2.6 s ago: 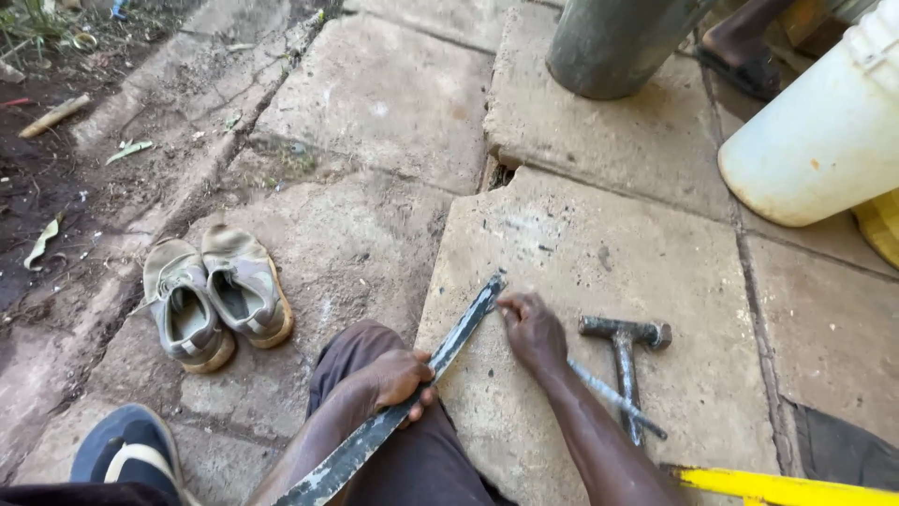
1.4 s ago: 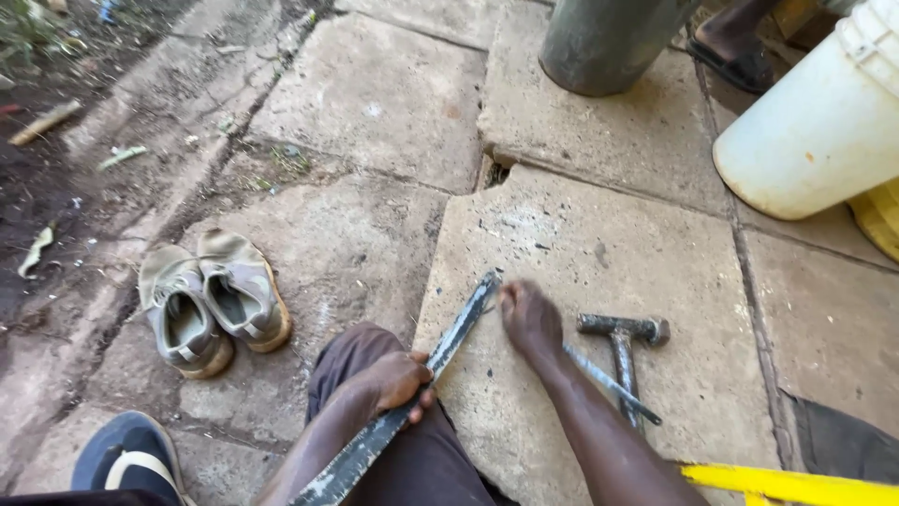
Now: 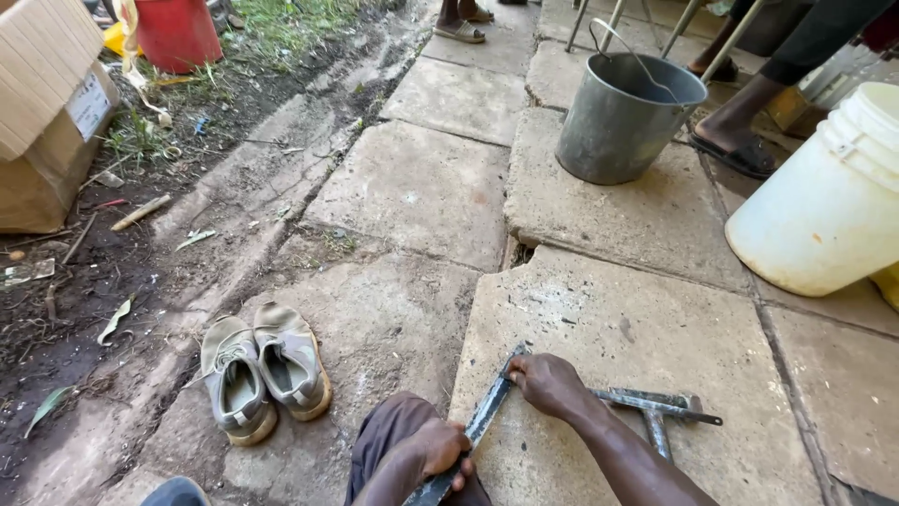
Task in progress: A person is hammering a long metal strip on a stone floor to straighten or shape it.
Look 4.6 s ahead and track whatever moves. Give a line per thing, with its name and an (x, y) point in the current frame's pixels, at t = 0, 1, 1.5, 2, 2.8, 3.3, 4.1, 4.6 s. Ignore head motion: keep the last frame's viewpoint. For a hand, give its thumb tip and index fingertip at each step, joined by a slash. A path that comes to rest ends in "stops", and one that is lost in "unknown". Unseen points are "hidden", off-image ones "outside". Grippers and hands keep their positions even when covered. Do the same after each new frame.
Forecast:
long dark metal strip with flaking paint: (454, 462) (438, 481) (418, 502) (428, 497) outside outside stops
thin hacksaw blade: (621, 399) (578, 453) hidden hidden outside hidden hidden hidden
left hand: (469, 445)/(478, 451) (465, 440)/(473, 455) (472, 446)/(472, 462) (473, 449)/(473, 456) (464, 444)/(465, 428) (449, 418)/(467, 444) (470, 449)/(475, 447) (463, 450)/(461, 440)
right hand: (513, 372)/(510, 381) (554, 356)/(525, 360) (505, 440)/(497, 456) (496, 446)/(491, 448) (500, 436)/(492, 448) (507, 426)/(506, 455) (508, 432)/(504, 429) (509, 414)/(518, 432)

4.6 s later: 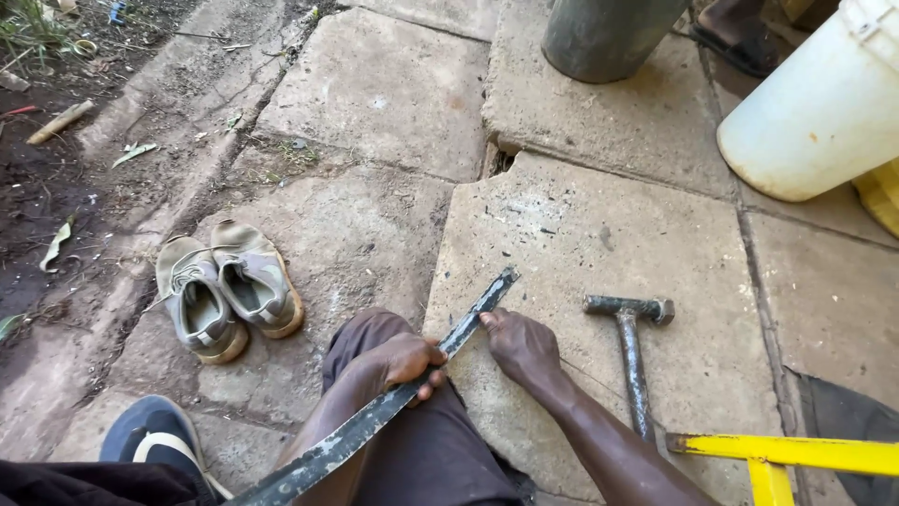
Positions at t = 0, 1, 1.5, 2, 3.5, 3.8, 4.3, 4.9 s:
long dark metal strip with flaking paint: (395, 401) (400, 398) (403, 399) (393, 395) (414, 389) stops
thin hacksaw blade: hidden (582, 379) (586, 407) (597, 390) hidden hidden hidden hidden
left hand: (441, 354)/(439, 345) (446, 354)/(443, 350) (450, 358)/(452, 368) (411, 371)/(420, 351) (423, 388)/(423, 354) (423, 387)/(431, 355) stops
right hand: (485, 317)/(493, 334) (498, 306)/(494, 314) (480, 329)/(482, 337) (495, 302)/(504, 307) (450, 363)/(446, 360) (447, 366)/(443, 365) (463, 335)/(458, 334) (446, 370)/(438, 363)

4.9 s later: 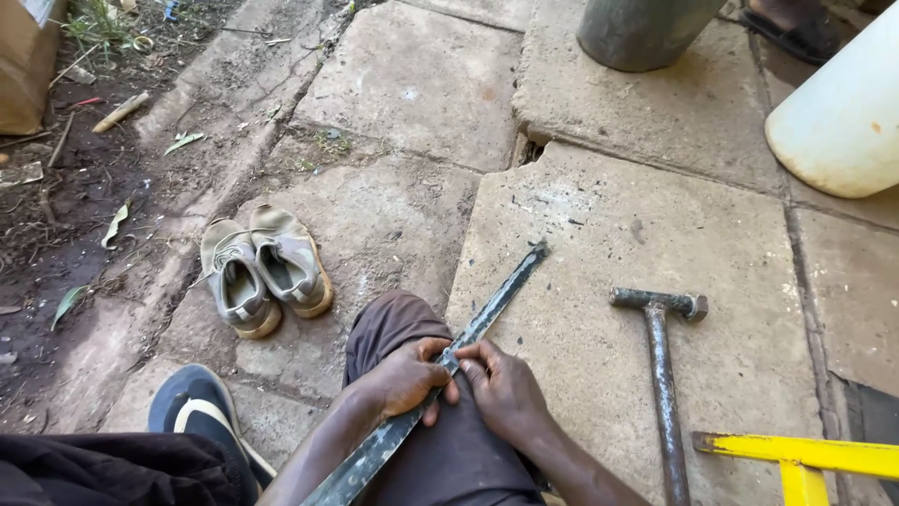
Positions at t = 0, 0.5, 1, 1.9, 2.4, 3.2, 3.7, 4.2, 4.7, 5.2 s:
long dark metal strip with flaking paint: (435, 384) (424, 388) (424, 380) (438, 368) (445, 358) (452, 370) (439, 368) (443, 370) (453, 356) (450, 358)
thin hacksaw blade: hidden (598, 427) (563, 433) (580, 448) (585, 443) (593, 436) (602, 386) (604, 422) (591, 434) (579, 443)
left hand: (447, 379)/(454, 348) (424, 376)/(431, 362) (416, 404)/(434, 374) (439, 369)/(454, 338) (446, 366)/(449, 333) (453, 372)/(473, 346) (439, 346)/(451, 361) (424, 400)/(436, 375) (430, 395)/(446, 375) (428, 397)/(444, 371)
right hand: (466, 366)/(459, 358) (486, 324)/(485, 323) (460, 356)/(453, 352) (474, 355)/(467, 342) (479, 340)/(473, 340) (505, 351)/(497, 335) (508, 320)/(505, 316) (510, 323)/(505, 312) (485, 359)/(474, 348) (467, 373)/(457, 360)

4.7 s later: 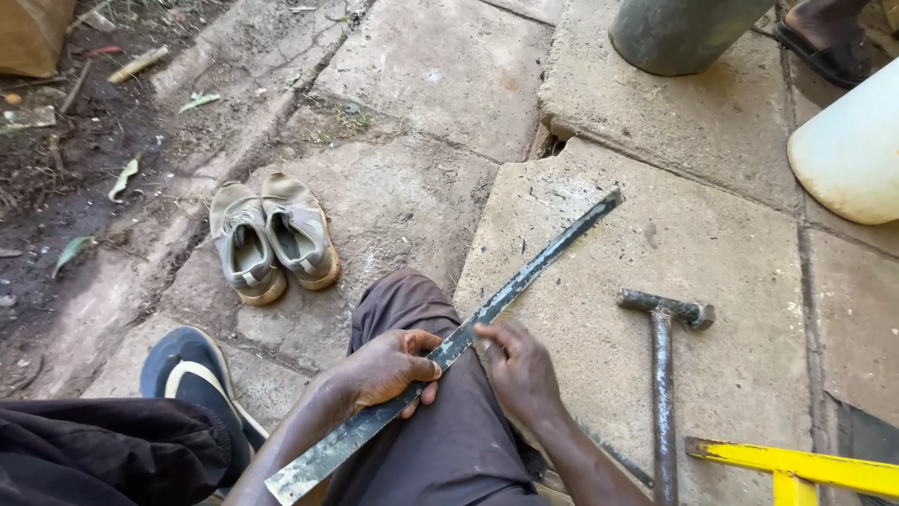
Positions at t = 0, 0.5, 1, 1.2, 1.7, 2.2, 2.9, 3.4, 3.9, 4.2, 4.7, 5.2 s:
long dark metal strip with flaking paint: (461, 339) (457, 340) (457, 340) (456, 339) (458, 338) (474, 329) (442, 283) (470, 292) (482, 292) (486, 291) (486, 292) (495, 294)
T-shaped metal hammer: (662, 371) (662, 371) (662, 371) (662, 371) (662, 371) (662, 371) (654, 382) (610, 384) (594, 331) (571, 319) (557, 318) (563, 321)
thin hacksaw blade: (587, 429) (575, 435) (579, 437) (579, 437) (481, 325) (520, 374) (571, 420) stops
left hand: (435, 374)/(450, 357) (433, 375)/(448, 352) (434, 371)/(448, 350) (433, 373)/(447, 349) (434, 373)/(449, 356) (452, 355)/(460, 328) (371, 308)/(355, 325) (429, 285)/(408, 291) (422, 284)/(413, 291) (424, 284)/(413, 289) (426, 286)/(415, 292) (430, 288)/(417, 294)
right hand: (488, 345)/(478, 333) (471, 356)/(461, 344) (475, 361)/(467, 343) (476, 351)/(466, 343) (488, 338)/(482, 322) (531, 386)/(524, 379) (639, 357)/(661, 352) (624, 360)/(594, 353) (602, 301)/(584, 318) (571, 289)/(562, 309) (553, 298)/(552, 317) (563, 305)/(560, 322)

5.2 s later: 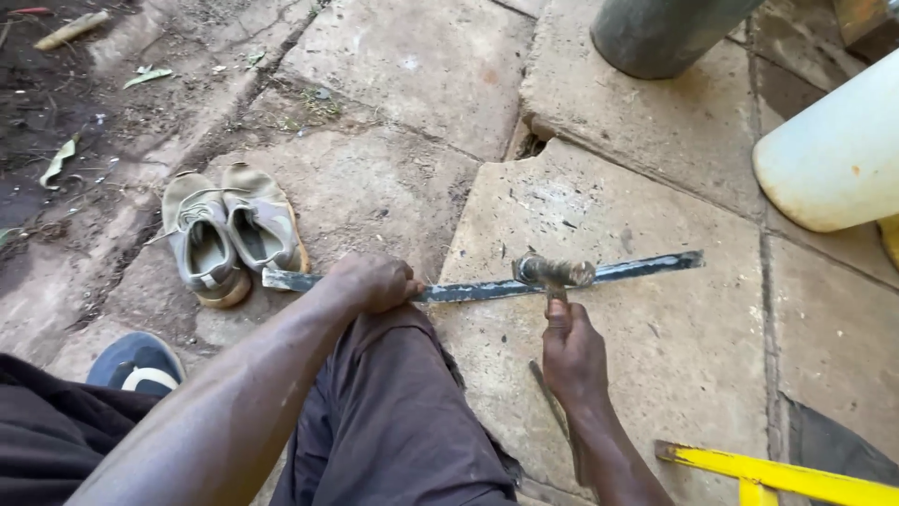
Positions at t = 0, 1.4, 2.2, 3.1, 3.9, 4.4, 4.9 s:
long dark metal strip with flaking paint: (485, 291) (507, 292) (511, 291) (523, 297) (541, 282) stops
T-shaped metal hammer: (559, 323) (539, 325) (539, 317) (557, 313) (524, 313) (538, 304) (533, 309)
left hand: (418, 286)/(404, 291) (441, 291)/(421, 293) (404, 284)/(369, 281) (412, 291)/(376, 288) (416, 282)/(382, 281) stops
right hand: (555, 304)/(549, 320) (536, 308)/(537, 332) (537, 307)/(525, 333) (554, 305)/(540, 335) (523, 303)/(527, 340) (535, 297)/(527, 326) (535, 301)/(535, 335)

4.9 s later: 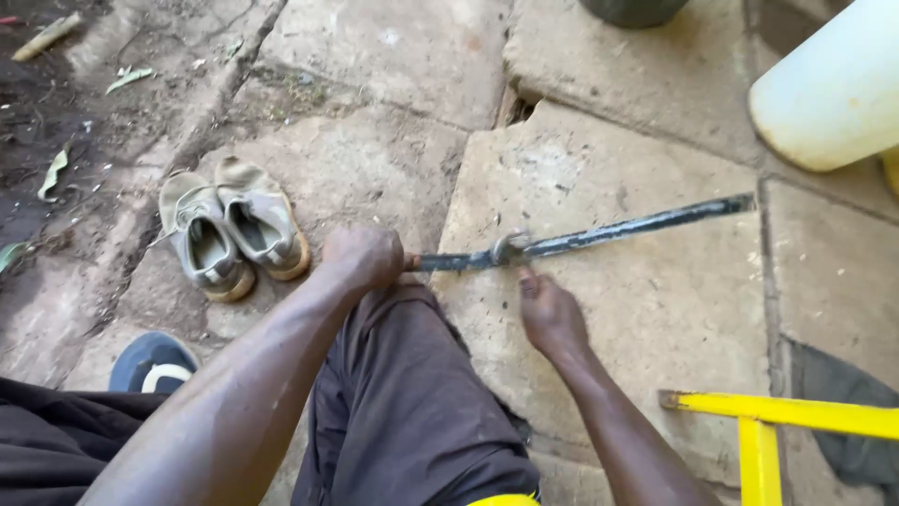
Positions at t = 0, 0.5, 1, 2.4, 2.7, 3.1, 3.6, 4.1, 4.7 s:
long dark metal strip with flaking paint: (531, 249) (521, 255) (518, 254) (487, 265) (483, 268) (483, 270) (475, 297) (488, 315) (478, 305)
T-shaped metal hammer: (525, 278) (556, 265) (548, 286) (581, 282) (563, 281) (607, 320) (605, 348) stops
thin hacksaw blade: (566, 379) (566, 379) (566, 379) (566, 379) (566, 379) (566, 379) (546, 342) (610, 364) (485, 301)
left hand: (410, 263)/(381, 262) (411, 268)/(380, 268) (401, 263)/(375, 262) (379, 265)/(345, 259) (376, 268)/(342, 261) (372, 274)/(323, 287) (406, 358)/(378, 381) (412, 335)/(393, 378) (453, 324)/(438, 319)
right hand: (527, 270)/(531, 303) (551, 254)/(540, 290) (539, 280)/(535, 303) (577, 272)/(567, 304) (556, 271)/(550, 304) (593, 315)/(601, 340) (549, 353)/(560, 336) (544, 284)/(544, 284) (475, 320)/(489, 299)

